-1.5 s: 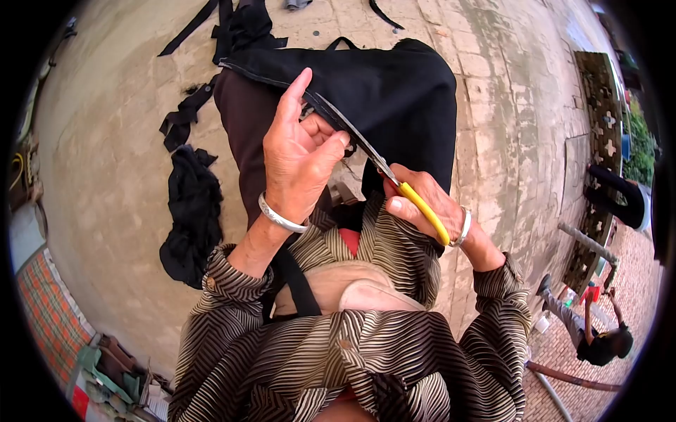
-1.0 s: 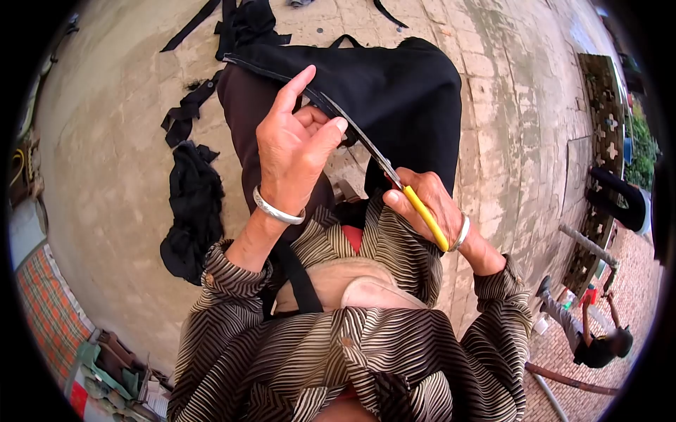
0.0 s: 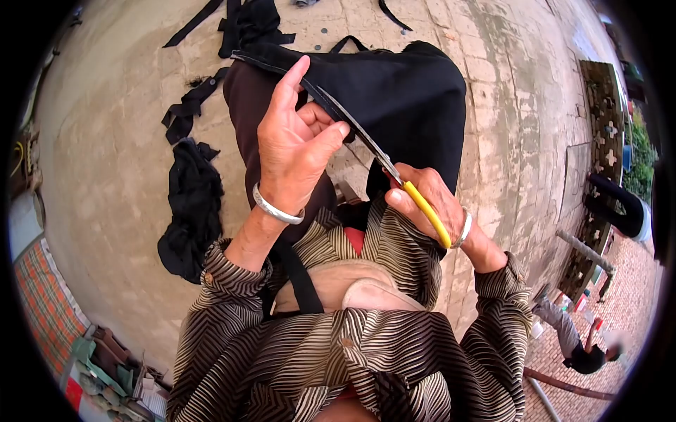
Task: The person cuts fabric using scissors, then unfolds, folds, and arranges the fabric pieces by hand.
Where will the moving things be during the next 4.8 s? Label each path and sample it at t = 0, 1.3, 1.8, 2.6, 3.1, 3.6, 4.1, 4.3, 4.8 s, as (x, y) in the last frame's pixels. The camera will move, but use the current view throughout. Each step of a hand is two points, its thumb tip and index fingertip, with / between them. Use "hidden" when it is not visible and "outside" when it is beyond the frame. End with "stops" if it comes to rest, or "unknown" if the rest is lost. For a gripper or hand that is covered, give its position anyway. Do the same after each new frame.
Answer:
scissors with yellow and red handles: (395, 174) (434, 204) (465, 155) (458, 147) (501, 192) (480, 225) (478, 220) (486, 225) (465, 214)
large black fabric piece: (391, 100) (425, 111) (434, 133) (429, 131) (435, 141) (430, 152) (427, 152) (430, 155) (427, 145)
narrow black fabric seam strip: (324, 104) (326, 105) (314, 82) (319, 125) (329, 140) (329, 170) (326, 178) stops
left hand: (345, 126)/(310, 61) (343, 129)/(311, 56) (338, 106)/(315, 27) (330, 141)/(306, 70) (343, 164)/(324, 92) (343, 198)/(331, 130) (336, 203)/(328, 134) stops
right hand: (382, 196)/(406, 194) (422, 228)/(445, 221) (455, 168)/(470, 167) (450, 160)/(466, 152) (489, 200)/(506, 202) (471, 234)/(475, 241) (469, 229)/(474, 233) (472, 233)/(481, 235) (450, 223)/(460, 226)

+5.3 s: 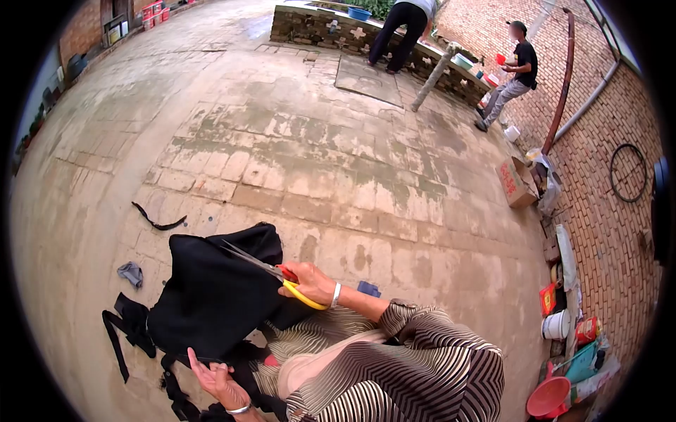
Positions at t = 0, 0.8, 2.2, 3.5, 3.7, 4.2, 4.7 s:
scissors with yellow and red handles: (280, 275) (279, 277) (258, 347) (240, 354) (242, 353) (244, 353) (237, 355)
large black fabric piece: (214, 292) (210, 293) (190, 323) (184, 327) stops
narrow black fabric seam strip: (209, 360) (213, 360) (200, 356) (198, 358) (201, 357) (193, 355) (188, 358)
left hand: (224, 366)/(190, 349) (223, 365)/(190, 348) (217, 360)/(182, 349) (217, 362)/(177, 355) (215, 364)/(179, 351) (202, 358)/(173, 347) (199, 360)/(168, 349)
right hand: (281, 292)/(291, 278) (278, 291)/(289, 279) (264, 362)/(276, 346) (240, 373)/(260, 355) (241, 370)/(261, 355) (248, 373)/(261, 351) (240, 376)/(253, 356)

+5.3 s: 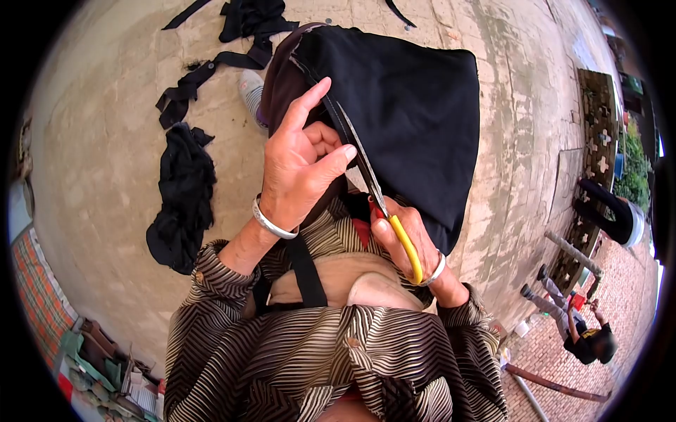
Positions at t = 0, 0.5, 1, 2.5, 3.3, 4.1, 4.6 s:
scissors with yellow and red handles: (384, 210) (380, 202) (382, 203) (378, 199) (363, 186) stops
large black fabric piece: (401, 116) (401, 116) (403, 115) (403, 117) (449, 135) (452, 159) (452, 161)
narrow black fabric seam strip: (340, 129) (339, 126) (341, 127) (329, 118) (343, 117) (337, 109) (334, 113)
left hand: (353, 152)/(328, 83) (357, 152)/(328, 80) (360, 154)/(327, 79) (342, 140)/(321, 62) (363, 149)/(339, 65) (347, 127)/(346, 68) (344, 126)/(347, 73)
right hand: (365, 223)/(384, 225) (362, 239)/(375, 214) (363, 213)/(379, 219) (357, 220)/(375, 210) (354, 205)/(369, 205) (357, 205)/(366, 206) (351, 206)/(364, 208)

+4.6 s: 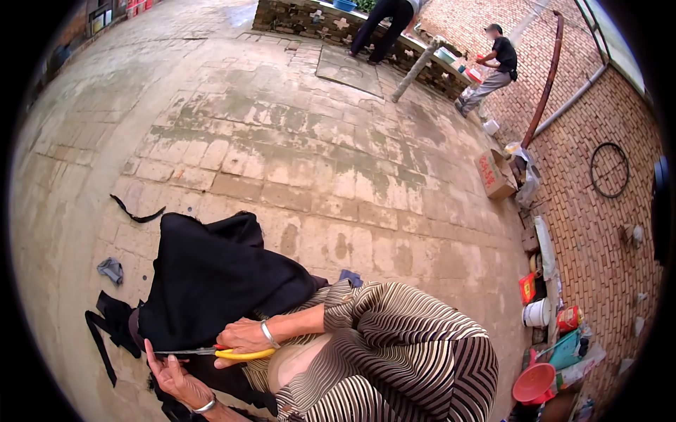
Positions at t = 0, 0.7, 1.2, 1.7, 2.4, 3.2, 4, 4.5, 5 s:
large black fabric piece: (218, 276) (218, 279) (217, 278) (216, 279) (217, 280) (216, 280) (216, 280) (174, 309) (173, 314)

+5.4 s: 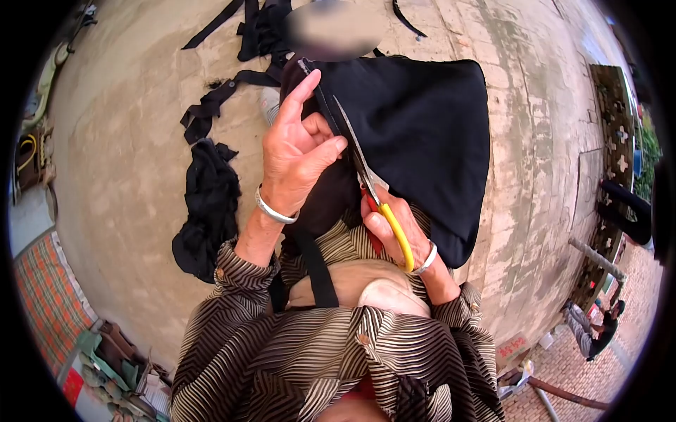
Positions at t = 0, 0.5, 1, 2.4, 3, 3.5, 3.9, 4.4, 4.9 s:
scissors with yellow and red handles: (375, 197) (373, 199) (372, 196) (366, 194) (364, 186) (363, 183) (357, 176) (357, 174) (356, 182)
narrow black fabric seam strip: (333, 123) (332, 125) (332, 130) (330, 125) (332, 126) (329, 126) (324, 126) (319, 123) (315, 129)
left hand: (347, 141)/(319, 76) (350, 143)/(319, 74) (344, 149)/(313, 75) (338, 141)/(316, 81) (340, 142)/(315, 82) (334, 148)/(311, 84) (331, 143)/(303, 84) (316, 131)/(289, 81) (301, 104)/(306, 106)
right hand: (355, 222)/(370, 214) (354, 217)/(375, 214) (348, 215)/(368, 210) (345, 205)/(365, 208) (340, 206)/(360, 199) (340, 205)/(362, 204) (333, 195)/(353, 188) (334, 183)/(361, 198) (332, 205)/(364, 200)

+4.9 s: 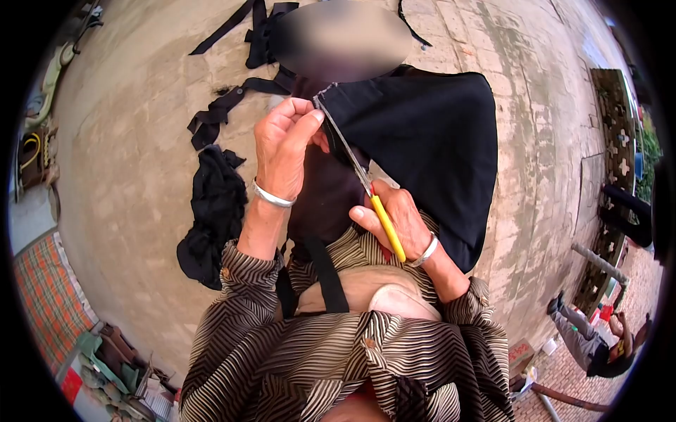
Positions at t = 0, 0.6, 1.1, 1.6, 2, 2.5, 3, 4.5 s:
scissors with yellow and red handles: (370, 190) (367, 182) (365, 185) (361, 183) (362, 182) (355, 177) (351, 179) (518, 219)
large black fabric piece: (429, 140) (430, 140) (430, 140) (429, 140) (430, 139) (429, 139) (429, 139) (441, 162)
narrow black fabric seam strip: (332, 137) (329, 136) (328, 137) (325, 137) (326, 139) (324, 147) (318, 150) (190, 175)
left hand: (319, 112)/(323, 114) (315, 114)/(319, 118) (314, 113)/(317, 120) (311, 113)/(317, 115) (310, 116)/(315, 122) (311, 126)/(314, 131) (303, 131)/(309, 136) (73, 212)/(81, 204)
right hand: (347, 212)/(377, 207) (352, 205)/(366, 203) (345, 196)/(367, 203) (339, 209)/(366, 194) (343, 193)/(363, 196) (335, 199)/(357, 188) (328, 198)/(354, 190) (502, 217)/(505, 217)

